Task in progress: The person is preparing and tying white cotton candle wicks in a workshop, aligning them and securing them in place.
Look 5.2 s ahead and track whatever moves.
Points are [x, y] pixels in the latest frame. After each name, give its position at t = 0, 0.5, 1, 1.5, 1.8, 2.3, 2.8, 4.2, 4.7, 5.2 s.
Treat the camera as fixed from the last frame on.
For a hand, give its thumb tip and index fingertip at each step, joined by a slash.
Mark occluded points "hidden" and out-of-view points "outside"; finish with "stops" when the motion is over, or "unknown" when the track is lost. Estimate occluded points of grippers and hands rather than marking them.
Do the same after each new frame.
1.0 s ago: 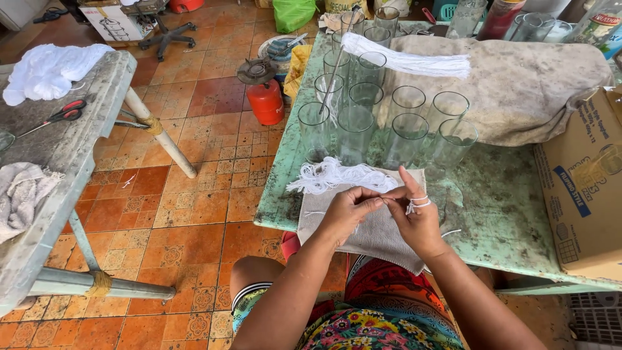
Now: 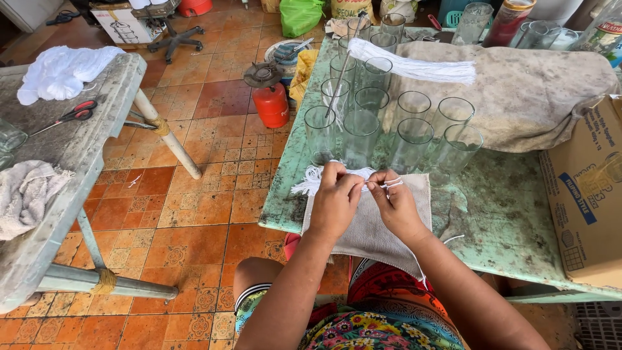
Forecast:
bunch of white cotton wicks: [391, 185] [398, 188] [379, 210] [480, 193] [453, 215] [443, 217] [441, 218] [435, 233] stops
single white cotton wick: hidden hidden hidden hidden hidden hidden [219, 170] [382, 209] [386, 207] [379, 220]
left hand: [360, 183]/[359, 180] [365, 183]/[363, 185] [366, 184]/[367, 182] [343, 194]/[342, 194] [371, 189]/[373, 186] [372, 184]/[371, 182] [138, 154]/[130, 153] [318, 209]/[320, 205] [326, 210]/[324, 209] [314, 219]/[313, 220]
right hand: [371, 182]/[370, 185] [369, 184]/[370, 184] [367, 205]/[367, 210] [540, 144]/[566, 123] [407, 176]/[404, 166] [384, 205]/[392, 171] [376, 204]/[384, 172] [470, 199]/[466, 199] [477, 201]/[474, 208] [469, 203]/[470, 213]

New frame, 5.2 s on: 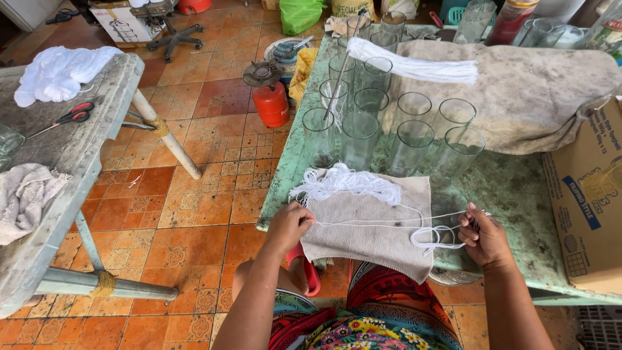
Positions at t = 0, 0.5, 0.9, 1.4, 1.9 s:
bunch of white cotton wicks: [437, 236] [445, 238] [418, 210] [415, 220] [399, 214]
single white cotton wick: [379, 223] [383, 207] [374, 209] [377, 204] [377, 197]
left hand: [313, 222]/[312, 223] [303, 218]/[301, 216] [355, 203]/[361, 192] [374, 207]/[372, 207] [375, 195]/[373, 195]
right hand: [470, 206]/[471, 216] [493, 199]/[477, 203] [395, 210]/[392, 210] [383, 205]/[381, 204] [379, 200]/[380, 202]

